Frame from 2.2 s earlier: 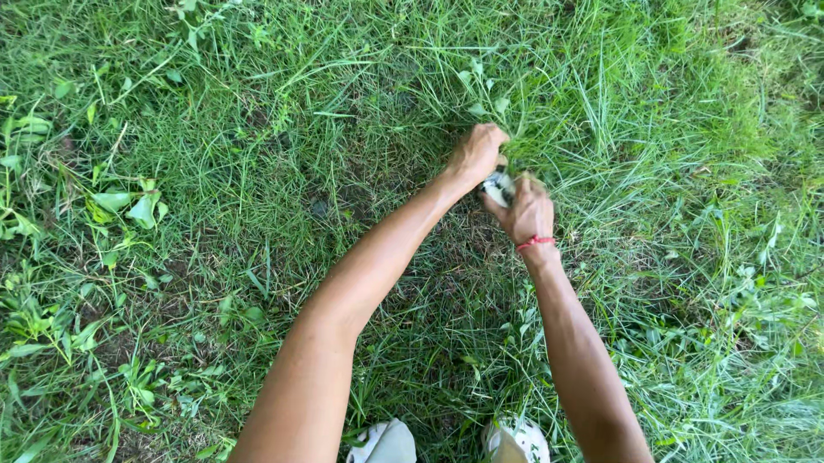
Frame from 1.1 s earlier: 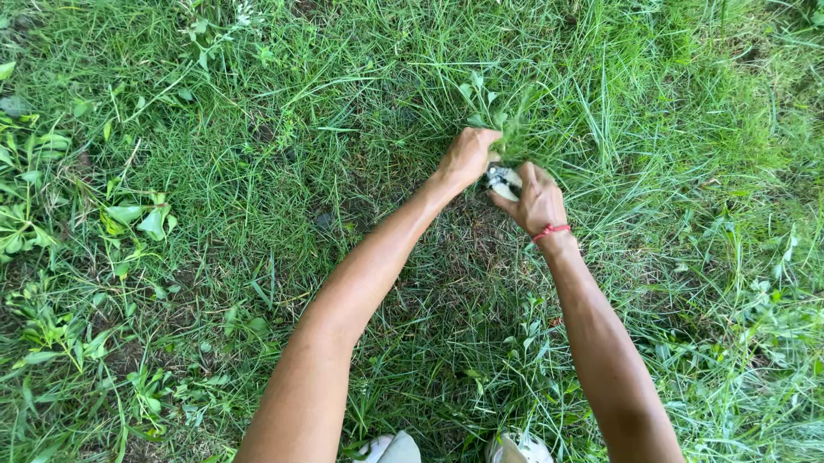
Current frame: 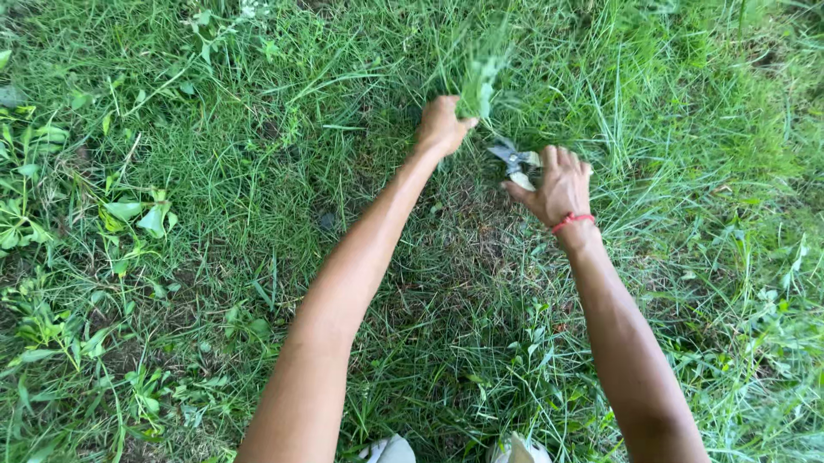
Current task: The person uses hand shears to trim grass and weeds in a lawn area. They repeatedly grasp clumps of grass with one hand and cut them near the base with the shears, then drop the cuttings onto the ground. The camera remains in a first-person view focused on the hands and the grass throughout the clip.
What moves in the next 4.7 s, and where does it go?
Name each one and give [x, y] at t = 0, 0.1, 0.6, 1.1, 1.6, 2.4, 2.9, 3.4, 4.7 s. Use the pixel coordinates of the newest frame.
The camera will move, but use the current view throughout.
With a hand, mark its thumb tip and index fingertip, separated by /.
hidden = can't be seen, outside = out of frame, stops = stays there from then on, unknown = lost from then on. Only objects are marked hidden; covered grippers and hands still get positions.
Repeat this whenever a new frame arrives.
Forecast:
white-handled pruning shears: [515, 161] [495, 154] [501, 158] [510, 170] [497, 175] [469, 176] [441, 165] [469, 180] [549, 189]
clump of grass and leafy weeds: [476, 93] [489, 90] [445, 99] [445, 90] [430, 93] [430, 113] [350, 92] [438, 97] hidden
left hand: [478, 120]/[469, 102] [484, 122]/[478, 104] [453, 119]/[447, 112] [455, 118]/[451, 106] [442, 119]/[438, 106] [441, 154]/[427, 132] [363, 124]/[362, 110] [425, 126]/[415, 95] [527, 129]/[524, 127]
right hand: [501, 189]/[539, 159] [485, 179]/[519, 148] [490, 183]/[527, 147] [495, 192]/[531, 160] [489, 199]/[520, 164] [461, 198]/[495, 162] [433, 191]/[463, 157] [459, 202]/[497, 180] [531, 208]/[575, 188]

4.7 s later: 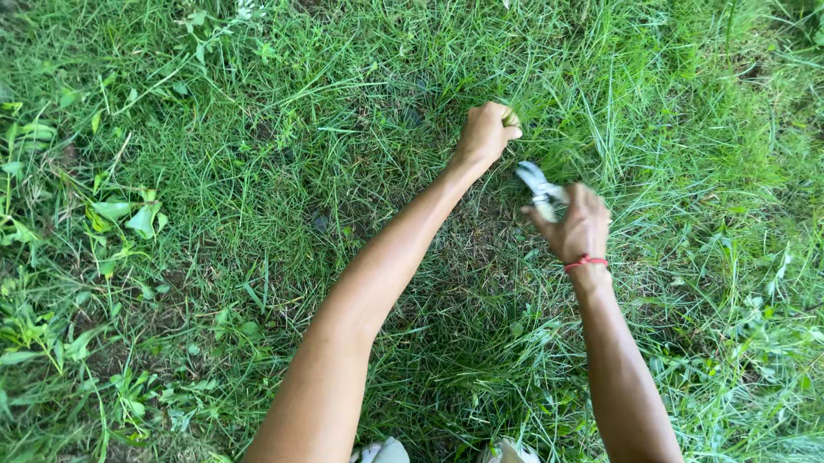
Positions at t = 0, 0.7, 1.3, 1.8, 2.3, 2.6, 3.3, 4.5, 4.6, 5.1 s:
white-handled pruning shears: [542, 189] [535, 174] [516, 166] [430, 187] [424, 152] [379, 171] [390, 138] [341, 272] [356, 254] [467, 199]
small tuft of grass: [511, 118] [513, 123] [513, 125] [407, 114] [326, 135] [308, 113] [377, 104] hidden hidden hidden
left hand: [520, 129]/[517, 127] [517, 138]/[515, 134] [516, 134]/[515, 131] [417, 118]/[414, 112] [344, 141]/[340, 144] [323, 116]/[321, 110] [370, 105]/[381, 110] [297, 169]/[251, 133] [321, 160]/[305, 138] [387, 298]/[394, 273]
right hand: [524, 209]/[567, 188] [519, 196]/[564, 166] [504, 184]/[536, 161] [427, 210]/[451, 169] [420, 182]/[442, 133] [374, 200]/[397, 163] [379, 163]/[400, 122] [347, 292]/[358, 252] [358, 278]/[373, 239] [458, 228]/[476, 170]

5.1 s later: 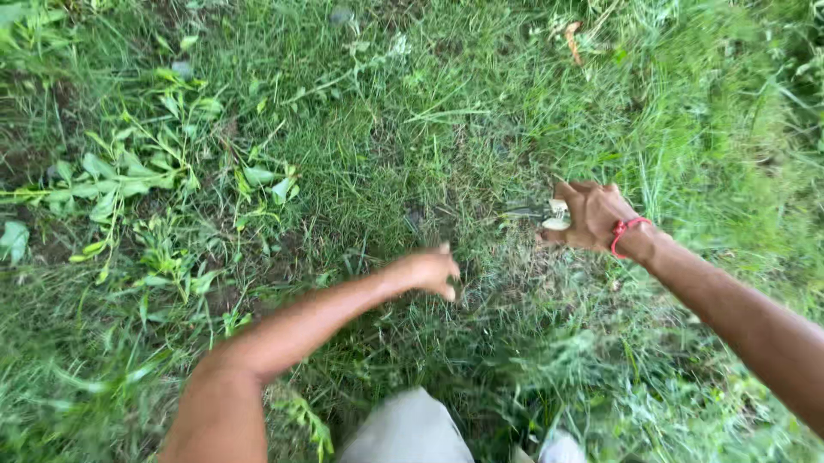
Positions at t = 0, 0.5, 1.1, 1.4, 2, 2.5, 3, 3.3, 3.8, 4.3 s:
white-handled pruning shears: [548, 212] [569, 177] [530, 152] [585, 129] [551, 142] [558, 128] [533, 133] [571, 93] [572, 98] [565, 90]
small tuft of grass: hidden hidden [514, 136] [509, 135] [510, 116] [499, 106] [512, 104] [506, 98] [509, 89] [468, 90]
left hand: [449, 289]/[456, 270] [486, 165]/[485, 171] [514, 138]/[516, 136] [519, 143]/[514, 131] [523, 118]/[521, 114] [515, 112]/[507, 96] [516, 106]/[516, 103] [517, 102]/[515, 100] [522, 94]/[519, 91] [485, 92]/[483, 93]
right hand: [539, 233]/[557, 192] [559, 194]/[590, 161] [529, 169]/[545, 142] [581, 162]/[598, 126] [557, 159]/[561, 127] [565, 151]/[572, 119] [532, 150]/[542, 122] [566, 122]/[581, 80] [572, 126]/[583, 90] [563, 125]/[581, 86]

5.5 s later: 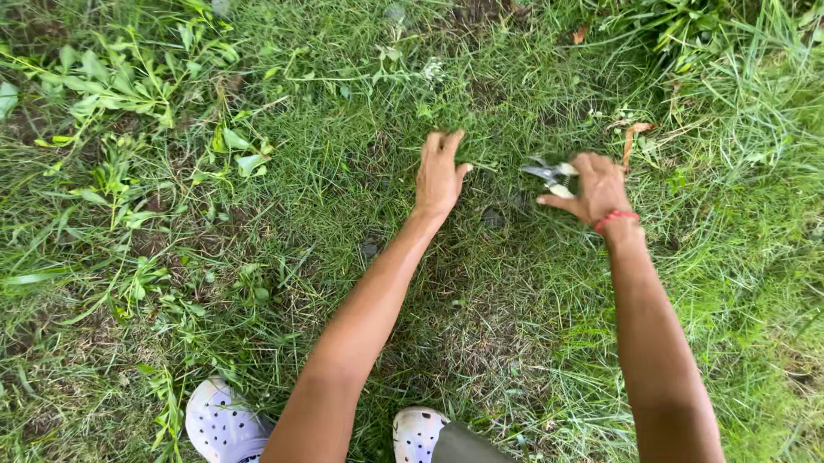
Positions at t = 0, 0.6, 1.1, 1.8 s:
white-handled pruning shears: [551, 175] [468, 175] [444, 164] [457, 156]
small bunch of grass blades: hidden [453, 151] [430, 139] [416, 106]
left hand: [466, 166]/[463, 139] [458, 156]/[456, 147] [443, 146]/[439, 138] [430, 116]/[425, 107]
right hand: [538, 207]/[568, 170] [463, 200]/[482, 165] [437, 187]/[455, 149] [453, 182]/[477, 149]

